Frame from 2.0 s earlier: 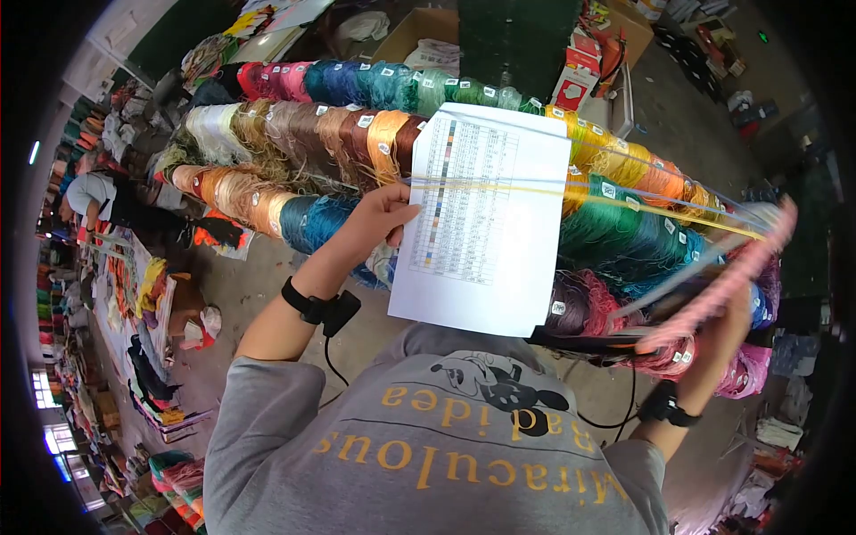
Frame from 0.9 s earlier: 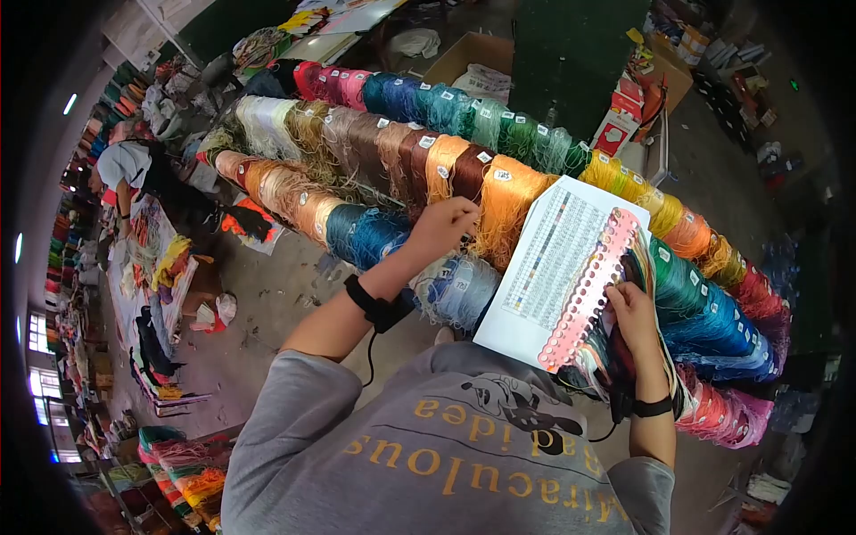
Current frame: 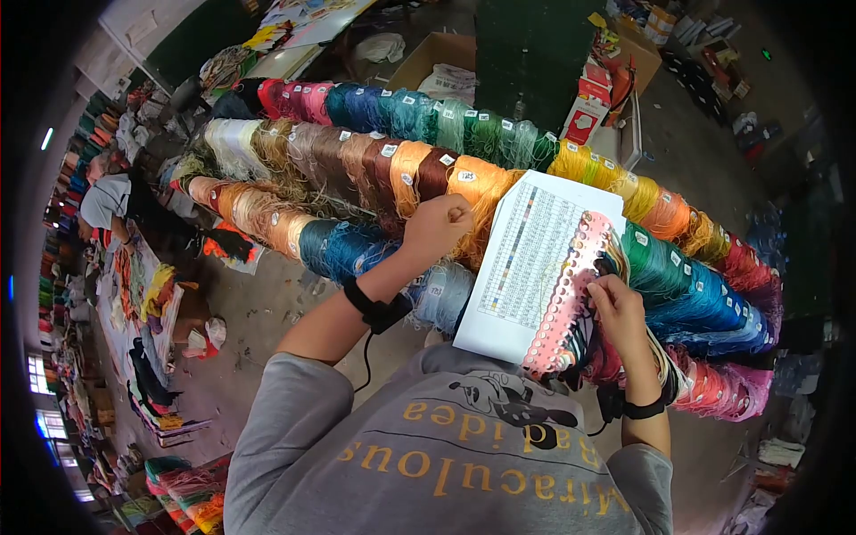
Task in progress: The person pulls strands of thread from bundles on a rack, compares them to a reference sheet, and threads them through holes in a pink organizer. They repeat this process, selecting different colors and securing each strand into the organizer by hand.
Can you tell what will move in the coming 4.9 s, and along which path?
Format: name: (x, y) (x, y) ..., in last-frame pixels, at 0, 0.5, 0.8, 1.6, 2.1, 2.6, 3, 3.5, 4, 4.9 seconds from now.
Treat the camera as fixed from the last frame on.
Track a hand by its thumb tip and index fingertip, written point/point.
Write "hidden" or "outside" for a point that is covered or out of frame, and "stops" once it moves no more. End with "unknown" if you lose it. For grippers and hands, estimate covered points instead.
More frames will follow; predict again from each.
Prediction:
orange thread strand: (471, 230) (503, 249) (510, 263) (584, 289) (561, 267) (562, 267) (532, 253) (506, 250) (506, 239) (535, 250)
left hand: (469, 216)/(465, 216) (500, 264)/(505, 261) (501, 275)/(511, 273) (543, 281)/(547, 278) (568, 280)/(569, 276) (571, 276)/(573, 277) (545, 242)/(552, 246) (528, 235)/(532, 241) (550, 241)/(547, 248) (524, 244)/(524, 245)
right hand: (594, 287)/(597, 291) (527, 261)/(522, 241) (540, 254)/(543, 248) (668, 324)/(671, 316) (585, 279)/(587, 279) (585, 281)/(589, 278) (582, 280)/(587, 276) (582, 282)/(588, 278) (583, 282)/(589, 278) (572, 294)/(576, 281)

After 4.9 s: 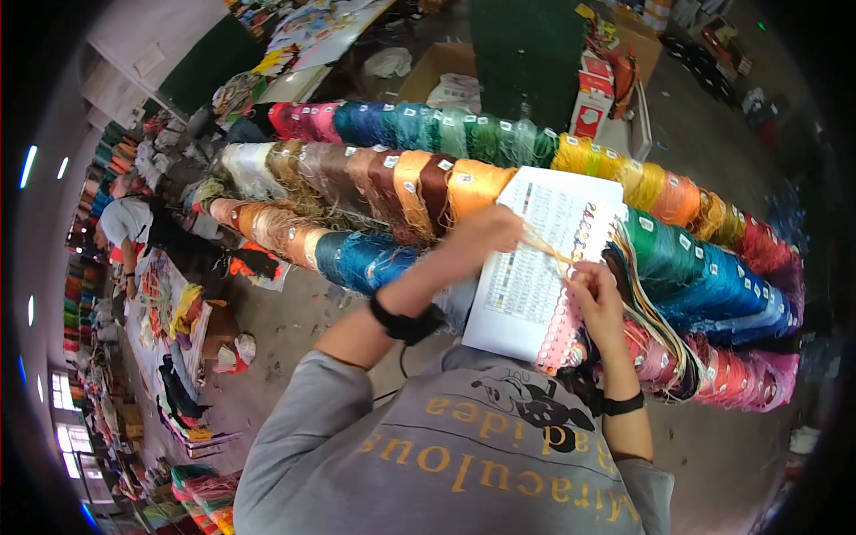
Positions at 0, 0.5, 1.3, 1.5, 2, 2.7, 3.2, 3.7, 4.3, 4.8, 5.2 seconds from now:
orange thread strand: (546, 247) (451, 229) (513, 250) stops
white thread strand: hidden hidden hidden hidden (274, 154) (183, 244) (119, 240) (230, 140) (310, 153) (665, 304) (743, 331)
left hand: (517, 237)/(518, 238) (296, 196)/(300, 196) (265, 154)/(269, 160) (272, 148)/(270, 159) (267, 150)/(267, 158) (148, 265)/(149, 271) (100, 247)/(107, 226) (189, 121)/(228, 104) (199, 109)/(231, 74) (312, 173)/(325, 163) (408, 181)/(429, 175)
right hand: (576, 285)/(579, 272) (571, 282)/(575, 270) (569, 277)/(573, 268) (570, 276)/(572, 268) (570, 273)/(572, 267) (570, 274)/(571, 271) (511, 239)/(512, 229) (370, 236)/(360, 212) (512, 233)/(513, 237) (815, 382)/(817, 383) (813, 341)/(819, 323)

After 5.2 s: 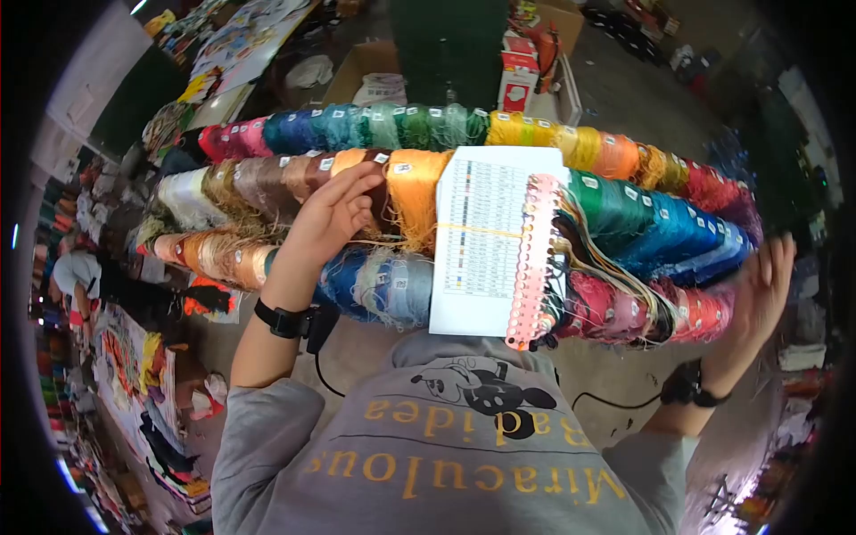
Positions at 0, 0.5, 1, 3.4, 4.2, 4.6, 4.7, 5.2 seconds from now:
white thread strand: (709, 261) (702, 94) (690, 56) (652, 52) (785, 201) hidden hidden hidden
left hand: (348, 176)/(368, 168) (515, 199)/(526, 189) (535, 221)/(542, 231) (558, 180)/(562, 191) (502, 236)/(506, 238) (518, 253)/(520, 251) (520, 249)/(524, 246) (531, 239)/(533, 236)

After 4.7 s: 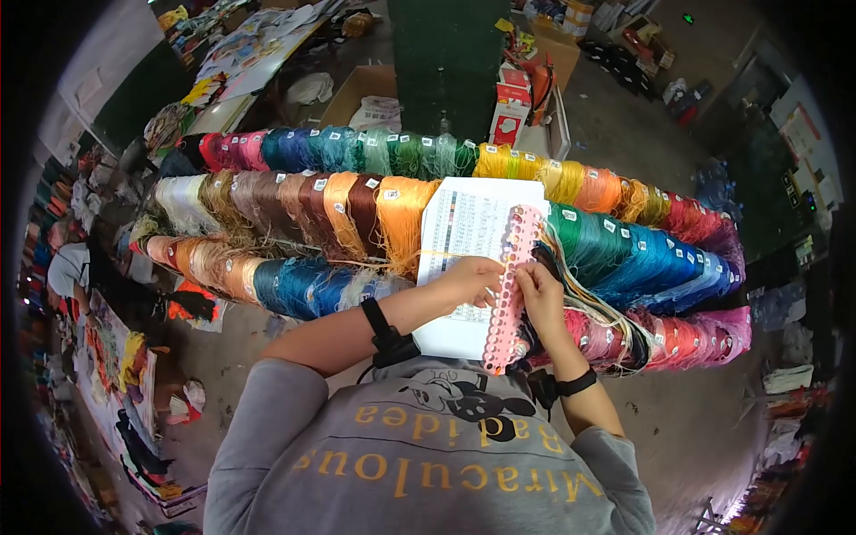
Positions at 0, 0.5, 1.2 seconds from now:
left hand: (498, 277)/(502, 274) (509, 268)/(512, 265) (499, 266)/(511, 257)

